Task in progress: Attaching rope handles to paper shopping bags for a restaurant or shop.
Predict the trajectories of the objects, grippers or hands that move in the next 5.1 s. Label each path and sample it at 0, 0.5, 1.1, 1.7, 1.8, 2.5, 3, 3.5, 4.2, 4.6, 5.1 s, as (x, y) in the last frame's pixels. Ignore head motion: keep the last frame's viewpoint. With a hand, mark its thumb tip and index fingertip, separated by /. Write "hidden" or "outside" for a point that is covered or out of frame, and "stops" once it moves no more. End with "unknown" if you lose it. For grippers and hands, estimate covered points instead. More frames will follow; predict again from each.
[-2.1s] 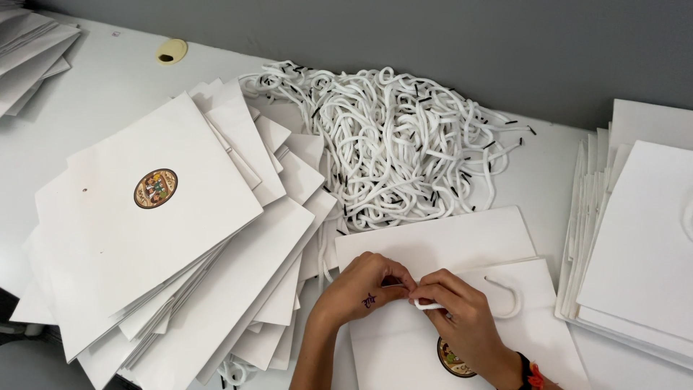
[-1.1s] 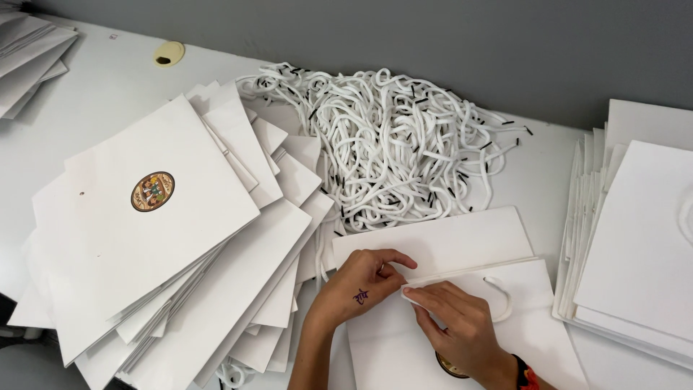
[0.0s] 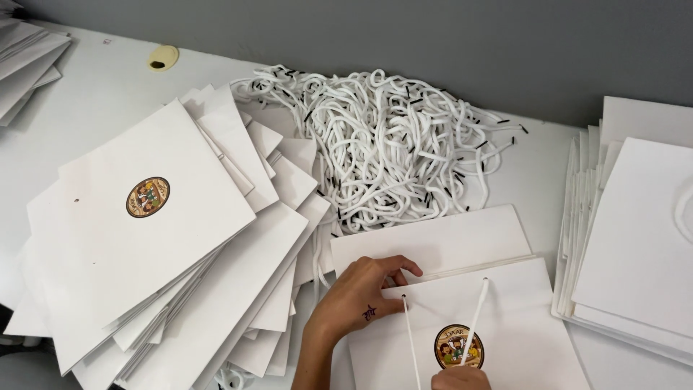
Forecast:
white paper bag with round logo: (446, 309) (446, 299) (442, 282) (438, 282) (439, 281) (448, 286) (445, 286) (446, 285) (445, 291) stops
white rope handle with black tips: (455, 374) (453, 259) (467, 313) (485, 385) (499, 371) (513, 262) (497, 374) stops
white rope handle with black tips: hidden hidden hidden hidden hidden hidden hidden (439, 191) (513, 248) (490, 257) (502, 256)
left hand: (401, 309)/(416, 276) (406, 294)/(412, 288) (439, 285)/(441, 272) (460, 289)/(461, 287) (458, 295)/(463, 286) (466, 301)/(473, 289) (479, 298)/(472, 288) (474, 293)/(469, 289) (480, 296)/(468, 289) (474, 299)/(468, 293) (461, 306)/(470, 294)
right hand: (427, 386)/(442, 388) (464, 289)/(479, 248) (483, 301)/(482, 302) (474, 338)/(483, 316) (482, 329)/(489, 306) (498, 280)/(456, 224) (500, 317)/(492, 305) (449, 204)/(435, 192) (533, 221)/(518, 200) (504, 251)/(481, 237) (493, 259)/(483, 253)

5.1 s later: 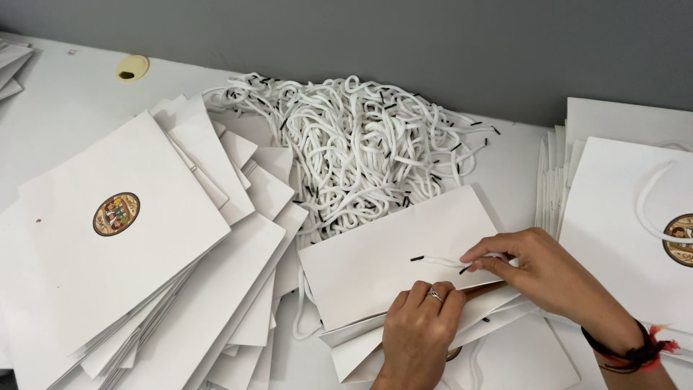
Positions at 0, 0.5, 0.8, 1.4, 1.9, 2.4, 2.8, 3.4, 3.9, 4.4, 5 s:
white rope handle with black tips: (482, 258) (476, 262) (482, 262) (483, 264) (485, 266) (489, 269) (467, 269) (466, 268) (483, 259) (504, 252) (474, 260)
left hand: (444, 309)/(452, 297) (449, 306)/(453, 295) (458, 302)/(454, 298) (451, 307)/(456, 297) (456, 306)/(460, 290) (456, 309)/(462, 291) (480, 307)/(461, 297) (470, 305)/(454, 300) (474, 306)/(453, 304) (468, 306)/(454, 303) (452, 308)/(453, 303)
right hand: (473, 261)/(463, 256) (475, 269)/(467, 272) (466, 274)/(462, 273) (468, 276)/(467, 280) (474, 279)/(465, 280) (475, 284)/(459, 282) (492, 300)/(453, 276) (481, 303)/(456, 277) (487, 258)/(484, 250) (517, 241)/(503, 235) (469, 243)/(471, 234)

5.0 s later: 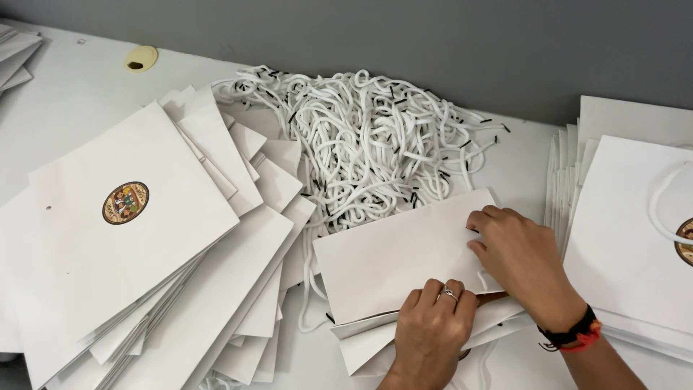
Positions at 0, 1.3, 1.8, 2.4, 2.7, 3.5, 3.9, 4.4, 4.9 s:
white rope handle with black tips: (482, 260) (464, 272) (478, 263) (474, 263) (436, 265) (420, 271) (428, 273) (468, 267) (463, 266)
left hand: (459, 308)/(460, 303) (445, 297)/(444, 284) (394, 289)/(389, 287) (393, 310)/(384, 294) (393, 314)/(389, 300) (385, 314)/(390, 298) (388, 311)/(390, 301) (389, 309)/(390, 306) (386, 308)/(386, 301)
right hand: (477, 242)/(480, 234) (460, 282)/(454, 274) (453, 269)/(458, 266) (451, 270)/(455, 262) (419, 264)/(414, 254) (407, 281)/(399, 284) (403, 289)/(392, 290) (401, 304)/(383, 292) (394, 304)/(398, 299)

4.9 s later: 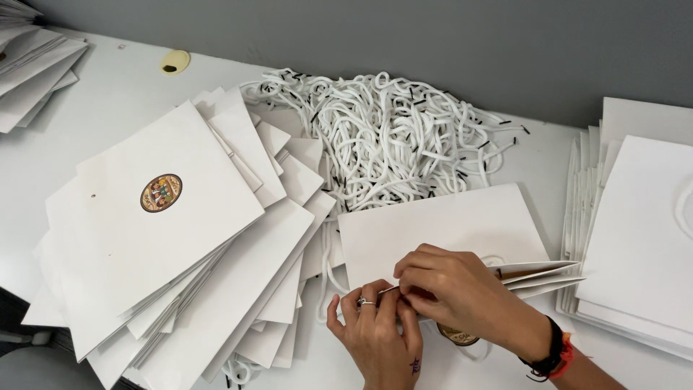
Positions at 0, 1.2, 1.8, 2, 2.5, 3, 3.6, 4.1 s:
white paper bag with round logo: (453, 290) (453, 288) (454, 287) (454, 298) (454, 296) (428, 273) outside outside
white rope handle with black tips: (476, 359) (476, 359) (476, 359) (470, 347) (471, 337) (444, 332) outside outside
white rope handle with black tips: (476, 260) (446, 264) (447, 250) (445, 247) (450, 233) (420, 235) (568, 215) outside
left hand: (400, 301)/(399, 295) (399, 303)/(402, 296) (400, 300)/(402, 296) (404, 295)/(397, 283) (385, 294)/(325, 264) (316, 295)/(306, 274) (404, 311)/(348, 265) (422, 319)/(379, 265)
right hand: (407, 297)/(411, 292) (423, 271)/(410, 258) (443, 237)/(434, 224) (483, 247)/(472, 222) (540, 332)/(556, 326) (575, 294)/(589, 258) outside (555, 272)/(586, 216)

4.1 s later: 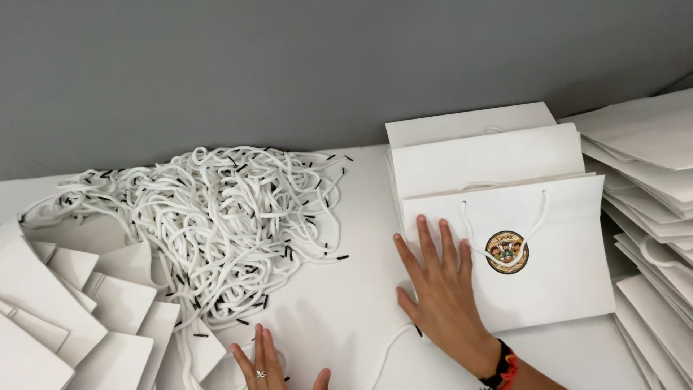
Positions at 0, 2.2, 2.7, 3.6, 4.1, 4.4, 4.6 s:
white paper bag with round logo: (500, 236) (439, 246) stops
white rope handle with black tips: (506, 264) (439, 270) stops
white paper bag with round logo: (22, 352) (22, 352) (22, 352) (4, 354) (324, 327) (334, 335) (334, 335)
white rope handle with black tips: hidden hidden (315, 253) (331, 233) (341, 219) (338, 226) (336, 223)
left hand: (321, 367)/(260, 333) (331, 355)/(273, 316) (256, 313)/(202, 292) (70, 368)/(20, 361) outside/(290, 379) (284, 366)/(230, 343) (273, 372)/(240, 341)
right hand: (401, 284)/(404, 229) (483, 211)/(478, 194) (323, 274)/(324, 261) (337, 258)/(336, 244) (357, 235)/(349, 236) stops

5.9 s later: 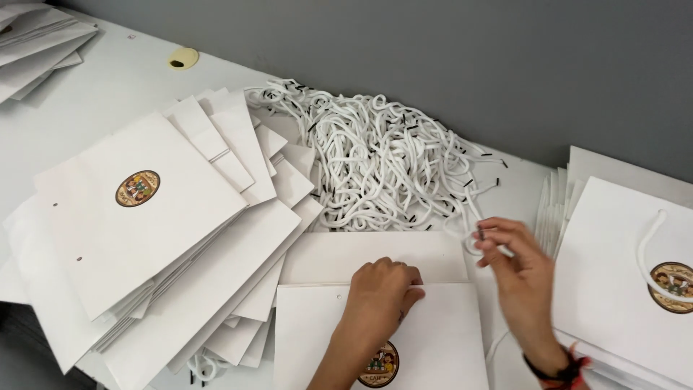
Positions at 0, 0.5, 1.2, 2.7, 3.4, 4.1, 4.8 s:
white rope handle with black tips: (472, 236) (449, 245) (444, 259) (439, 265) (440, 266) (429, 265) (433, 267)
left hand: (421, 296)/(414, 290) (417, 310)/(411, 296) (413, 293)/(415, 291) (417, 303)/(410, 296) (416, 302)/(413, 298) (418, 285)/(412, 300) (419, 288)/(409, 305)
right hand: (482, 243)/(474, 235) (438, 283)/(428, 275) (432, 304)/(424, 292) (423, 310)/(426, 300) (420, 311)/(426, 305) (418, 310)/(423, 294) (424, 313)/(424, 298)

